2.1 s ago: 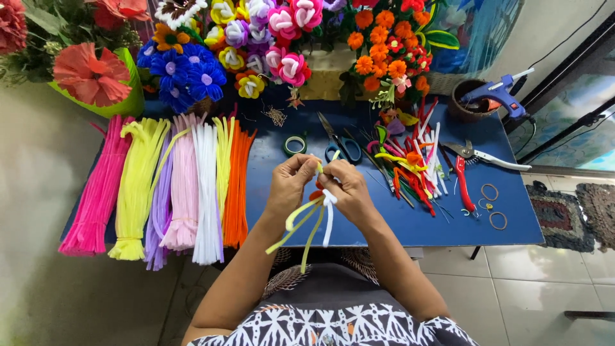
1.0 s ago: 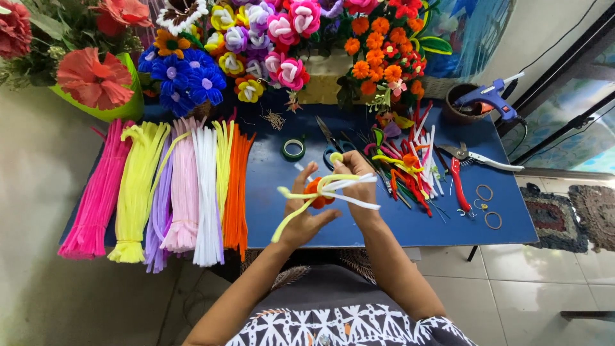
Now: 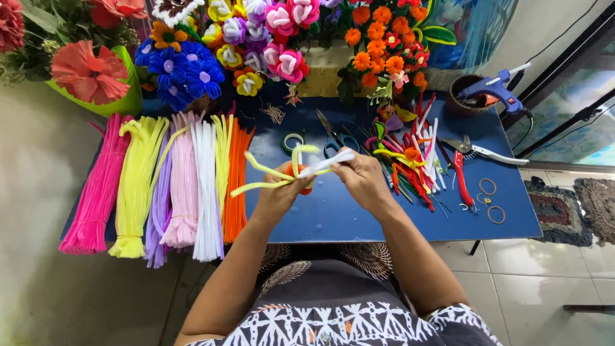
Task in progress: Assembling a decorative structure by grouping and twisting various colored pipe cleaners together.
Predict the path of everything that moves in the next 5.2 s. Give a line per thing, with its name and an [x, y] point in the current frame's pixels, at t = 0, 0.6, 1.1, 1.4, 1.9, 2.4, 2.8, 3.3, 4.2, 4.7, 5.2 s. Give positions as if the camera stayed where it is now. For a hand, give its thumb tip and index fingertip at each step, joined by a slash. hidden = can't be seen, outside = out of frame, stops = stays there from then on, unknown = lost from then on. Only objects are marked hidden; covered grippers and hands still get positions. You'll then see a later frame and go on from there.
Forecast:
right hand: [333, 162]/[338, 176] [334, 161]/[337, 176] [341, 157]/[340, 167] [340, 169]/[342, 174] [342, 181]/[346, 176] [335, 159]/[332, 170] [340, 162]/[333, 169] [334, 171]/[345, 173] [333, 179]/[343, 186] [330, 163]/[326, 167] [325, 180]/[336, 178]

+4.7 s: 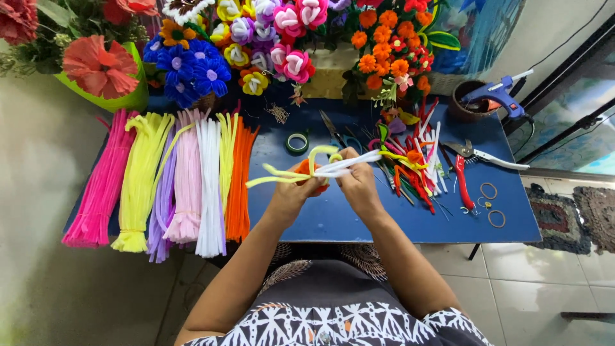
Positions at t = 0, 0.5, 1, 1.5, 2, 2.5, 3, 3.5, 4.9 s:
left hand: [329, 175]/[324, 171] [322, 175]/[318, 171] [327, 173]/[325, 173] [327, 180]/[325, 181] [325, 173]/[324, 172] [333, 182]/[330, 179] [328, 176]/[327, 177] [322, 172]/[328, 174] [321, 181]/[327, 189]
right hand: [334, 163]/[330, 167] [329, 180]/[340, 178] [336, 169]/[332, 172] [334, 167]/[338, 174] [330, 168]/[337, 175] [339, 180]/[337, 180] [336, 168]/[330, 167] [334, 168]/[328, 163] [342, 164]/[336, 154]

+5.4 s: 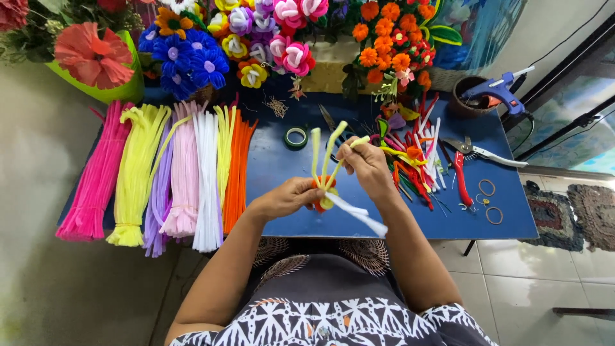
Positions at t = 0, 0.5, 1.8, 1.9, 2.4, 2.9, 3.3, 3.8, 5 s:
yellow, white and orange pipe cleaner flower: [324, 191] [331, 187] [339, 203] [341, 202] [343, 206] [344, 208] [344, 209] [351, 204] [353, 199]
left hand: [329, 192]/[332, 202] [283, 139]/[281, 131] [305, 135]/[305, 134] [304, 133]/[305, 133] [311, 145]/[316, 143] [314, 157]/[317, 154] [318, 162]/[320, 160] [310, 167]/[308, 162] [306, 157]/[302, 161]
right hand: [344, 145]/[337, 160] [341, 144]/[337, 153] [317, 156]/[321, 164] [319, 156]/[324, 164] [323, 159]/[330, 169] [322, 164]/[327, 172] [324, 166]/[322, 174] [326, 165]/[335, 173] [326, 162]/[325, 170]

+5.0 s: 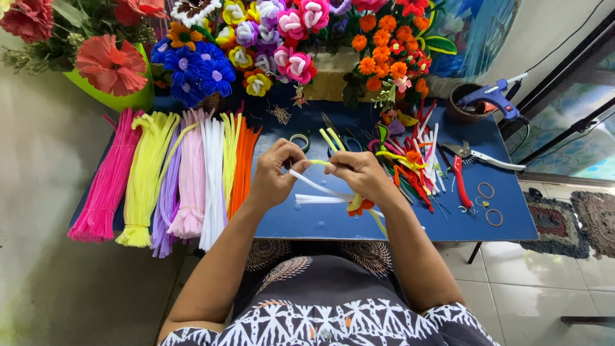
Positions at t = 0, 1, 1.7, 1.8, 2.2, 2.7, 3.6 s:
yellow, white and orange pipe cleaner flower: [355, 200] [347, 205] [352, 206] [348, 208] [350, 210] [352, 208] [340, 205]
left hand: [309, 159]/[305, 164] [307, 155]/[307, 162] [310, 161]/[308, 165] [309, 155]/[309, 162] [316, 163]/[314, 159] [314, 161]/[313, 162] [317, 154]/[318, 157]

